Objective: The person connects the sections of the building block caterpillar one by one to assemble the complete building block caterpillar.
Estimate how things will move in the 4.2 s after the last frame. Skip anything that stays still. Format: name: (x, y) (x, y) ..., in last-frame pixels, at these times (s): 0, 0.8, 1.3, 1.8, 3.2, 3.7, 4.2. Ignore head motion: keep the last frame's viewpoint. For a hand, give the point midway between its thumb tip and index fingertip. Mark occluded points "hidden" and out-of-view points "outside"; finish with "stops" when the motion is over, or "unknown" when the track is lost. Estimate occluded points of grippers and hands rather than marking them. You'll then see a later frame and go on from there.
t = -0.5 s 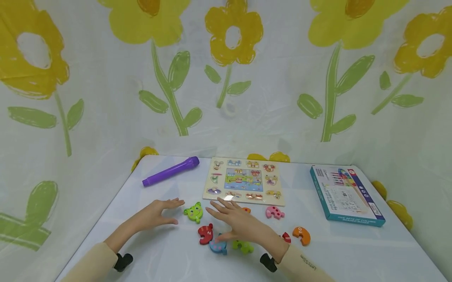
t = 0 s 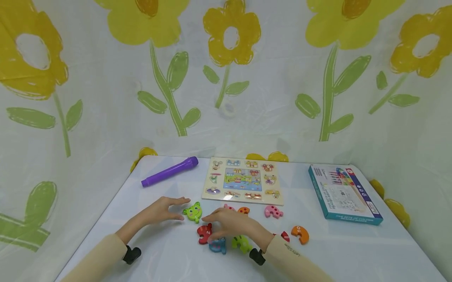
red caterpillar body block: (204, 233) (203, 233) (205, 230) (204, 222) stops
left hand: (185, 211) (195, 210) (189, 212) stops
right hand: (202, 232) (198, 238) (199, 235) (199, 227) (197, 226) (202, 223) (209, 225)

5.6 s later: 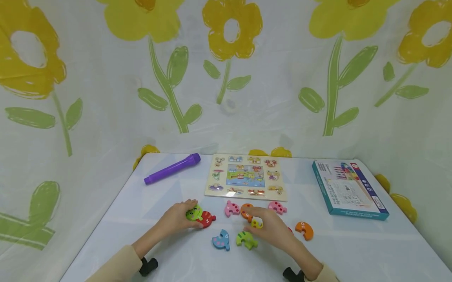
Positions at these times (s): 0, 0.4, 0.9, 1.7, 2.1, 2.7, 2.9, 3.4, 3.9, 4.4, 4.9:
yellow dotted caterpillar block: (257, 223) (260, 224) (260, 226) (262, 231) stops
right hand: (241, 221) (249, 220) (251, 224) (243, 213) (244, 214) (254, 215) stops

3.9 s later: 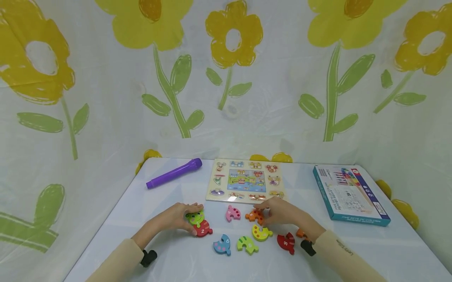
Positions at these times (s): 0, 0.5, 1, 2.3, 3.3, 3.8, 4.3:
orange dotted caterpillar block: (255, 216) (255, 216) (254, 215) (227, 219) (216, 222) stops
right hand: (255, 219) (252, 221) (252, 219) (223, 224) (212, 226) stops

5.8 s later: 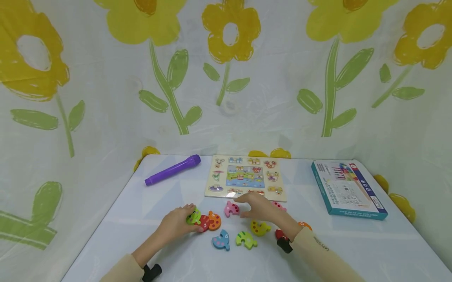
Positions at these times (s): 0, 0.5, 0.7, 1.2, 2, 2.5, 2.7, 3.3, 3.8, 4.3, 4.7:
green caterpillar head block: (194, 217) (196, 212) (196, 212) (198, 211) (199, 211) stops
pink dotted caterpillar block: (232, 209) (231, 209) (231, 209) (230, 210) (223, 212) (219, 213) (218, 214) stops
right hand: (235, 211) (229, 211) (229, 211) (229, 214) (222, 214) (217, 216) (216, 216) (215, 220) (215, 219) (224, 220) (231, 225)

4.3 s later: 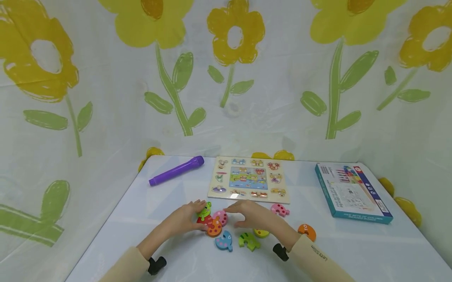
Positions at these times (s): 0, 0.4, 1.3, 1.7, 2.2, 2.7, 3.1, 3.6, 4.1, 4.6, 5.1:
green striped caterpillar block: (249, 241) (249, 241) (248, 241) (248, 236) (243, 227) (238, 216) (233, 213) (231, 214) stops
right hand: (227, 221) (234, 226) (245, 245) (244, 240) (240, 230) (236, 221) (230, 217) (228, 218) (229, 217) (237, 219) (241, 222)

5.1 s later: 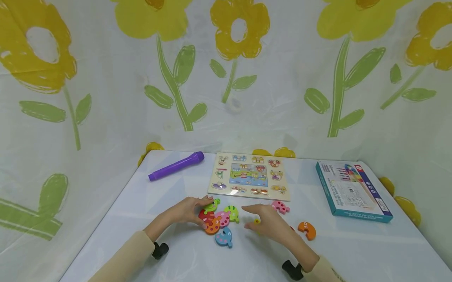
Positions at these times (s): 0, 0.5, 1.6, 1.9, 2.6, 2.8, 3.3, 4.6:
blue caterpillar body block: (224, 237) (224, 237) (224, 240) (225, 240) (231, 236) (234, 234) (240, 228) (237, 223)
right hand: (242, 219) (232, 233) (224, 243) (223, 243) (230, 239) (234, 237) (241, 229) (239, 226)

